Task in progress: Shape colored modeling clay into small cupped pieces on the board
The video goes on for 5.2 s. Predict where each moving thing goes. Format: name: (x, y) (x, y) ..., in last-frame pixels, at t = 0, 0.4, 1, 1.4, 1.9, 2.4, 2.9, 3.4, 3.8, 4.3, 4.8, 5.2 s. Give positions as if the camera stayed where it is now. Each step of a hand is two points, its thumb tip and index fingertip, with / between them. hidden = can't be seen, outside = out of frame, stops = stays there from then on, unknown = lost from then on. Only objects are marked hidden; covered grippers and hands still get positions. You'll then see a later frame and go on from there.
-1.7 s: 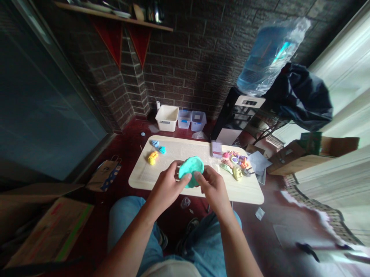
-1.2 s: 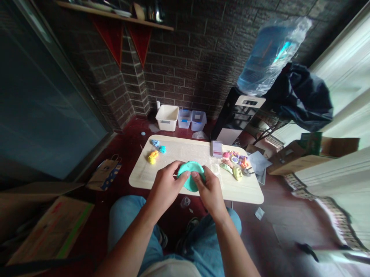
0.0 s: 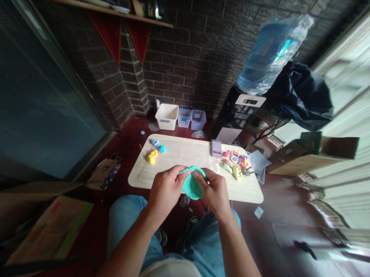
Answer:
mint green modeling clay: (193, 182) (193, 182) (190, 178) (190, 180) (190, 177) (192, 182) (191, 184) (190, 185) (189, 183) (191, 184) (192, 179) (200, 179)
left hand: (188, 171)/(188, 172) (188, 172)/(188, 171) (188, 168)/(189, 163) (187, 169)/(187, 168) (187, 168)/(189, 164) (190, 175)/(192, 169) (190, 175)/(193, 171) (192, 174)/(195, 167) (190, 170)/(192, 168) (191, 172)/(193, 167) (189, 167)/(191, 165) (183, 176)/(194, 178)
right hand: (194, 172)/(192, 179) (194, 170)/(190, 173) (194, 172)/(196, 180) (194, 173)/(196, 183) (194, 175)/(196, 179) (194, 175)/(195, 178) (195, 175)/(192, 175) (192, 176)/(195, 185) (194, 175)/(193, 171) (196, 173)/(192, 173) (190, 174)/(190, 181) (211, 181)/(203, 169)

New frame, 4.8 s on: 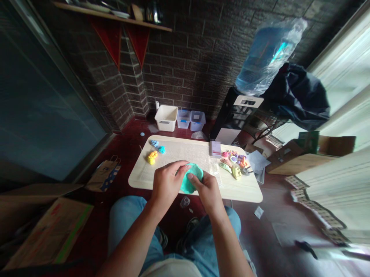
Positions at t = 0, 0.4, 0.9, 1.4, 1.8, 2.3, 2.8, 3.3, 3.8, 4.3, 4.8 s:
left hand: (188, 165)/(190, 164) (182, 174)/(193, 175) (186, 175)/(195, 170) (195, 169)/(193, 164) (192, 169)/(195, 167) (192, 170)/(194, 164) (190, 172)/(193, 163) (189, 170)/(191, 173) (187, 166)/(188, 164) (192, 177)/(192, 173) (192, 170)/(195, 164)
right hand: (189, 173)/(190, 179) (210, 179)/(201, 167) (205, 177)/(202, 169) (197, 168)/(195, 172) (196, 169)/(195, 171) (197, 168)/(196, 162) (195, 170)/(193, 172) (196, 170)/(194, 175) (193, 172)/(195, 178) (201, 168)/(201, 170) (198, 173)/(198, 176)

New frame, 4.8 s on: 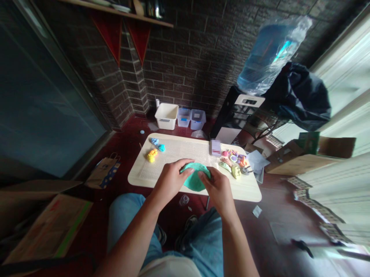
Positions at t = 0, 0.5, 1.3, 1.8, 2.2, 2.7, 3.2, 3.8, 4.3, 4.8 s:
left hand: (193, 169)/(196, 163) (194, 171)/(196, 164) (194, 164)/(194, 158) (190, 168)/(191, 166) (191, 166)/(190, 160) (194, 172)/(189, 161) (188, 173)/(190, 171) (189, 170)/(191, 169) (191, 169)/(192, 166) (195, 171)/(193, 162)
right hand: (199, 172)/(199, 175) (198, 170)/(197, 172) (198, 170)/(199, 172) (195, 170)/(196, 176) (196, 169)/(193, 174) (198, 172)/(197, 174) (193, 174)/(192, 179) (194, 173)/(195, 169) (196, 172)/(194, 172) (200, 170)/(197, 171)

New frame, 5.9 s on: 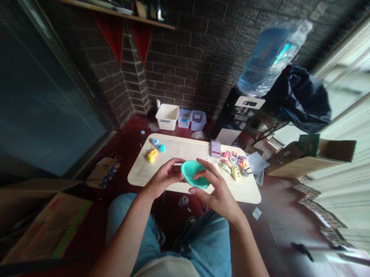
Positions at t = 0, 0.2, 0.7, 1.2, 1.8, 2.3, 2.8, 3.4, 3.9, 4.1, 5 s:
mint green modeling clay: (195, 174) (195, 172) (194, 172) (195, 169) (197, 177) (194, 172) (195, 168) (194, 169) (194, 171) (194, 169) (191, 167)
left hand: (184, 175)/(187, 162) (185, 177)/(186, 163) (187, 178)/(188, 163) (191, 177)/(189, 160) (184, 179)/(187, 156) (190, 185)/(184, 176) (186, 184)/(183, 163) (186, 179)/(180, 168) (191, 176)/(183, 167) (185, 170)/(185, 164) (187, 172)/(186, 158)
right hand: (190, 190)/(193, 180) (192, 185)/(194, 178) (195, 179)/(193, 176) (196, 173)/(198, 172) (202, 170)/(208, 170) (208, 169)/(205, 166) (195, 183)/(198, 179) (198, 182)/(200, 179) (196, 175)/(195, 172) (198, 171)/(197, 170) (194, 169)/(192, 167)

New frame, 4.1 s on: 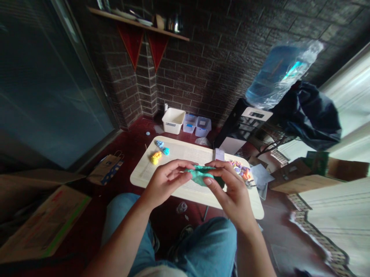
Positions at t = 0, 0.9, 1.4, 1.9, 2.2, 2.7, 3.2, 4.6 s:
mint green modeling clay: (202, 176) (199, 174) (202, 173) (203, 173) (202, 173) (200, 174) (201, 174) (196, 168)
left hand: (193, 176)/(193, 170) (195, 178)/(194, 164) (195, 176)/(194, 165) (195, 175)/(196, 166) (194, 174)/(195, 168) (190, 174)/(192, 168) (190, 173)/(194, 168) (189, 171)/(186, 163)
right hand: (206, 179)/(204, 177) (203, 176)/(200, 174) (203, 176)/(201, 174) (202, 175)/(199, 173) (200, 176)/(195, 174) (199, 176)/(195, 175) (194, 176)/(197, 170) (200, 179)/(203, 167)

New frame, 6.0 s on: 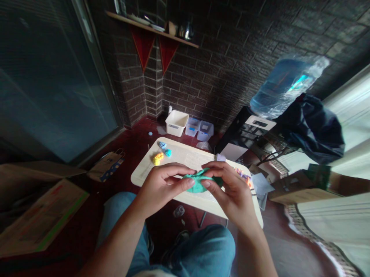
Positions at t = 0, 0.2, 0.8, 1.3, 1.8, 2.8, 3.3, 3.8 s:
mint green modeling clay: (201, 182) (201, 183) (200, 179) (202, 178) (200, 180) (194, 176) (194, 181) (193, 185)
left hand: (194, 181)/(197, 175) (192, 180)/(196, 175) (190, 177)/(194, 174) (191, 178)/(198, 170) (190, 177)/(197, 161) (188, 168)/(189, 161) (197, 181)/(197, 167) (196, 183)/(197, 175)
right hand: (203, 181)/(202, 178) (203, 183)/(200, 179) (200, 180)/(194, 178) (198, 177)/(202, 171) (196, 175)/(199, 171) (202, 182)/(206, 172) (200, 190)/(202, 179) (201, 185)/(201, 181)

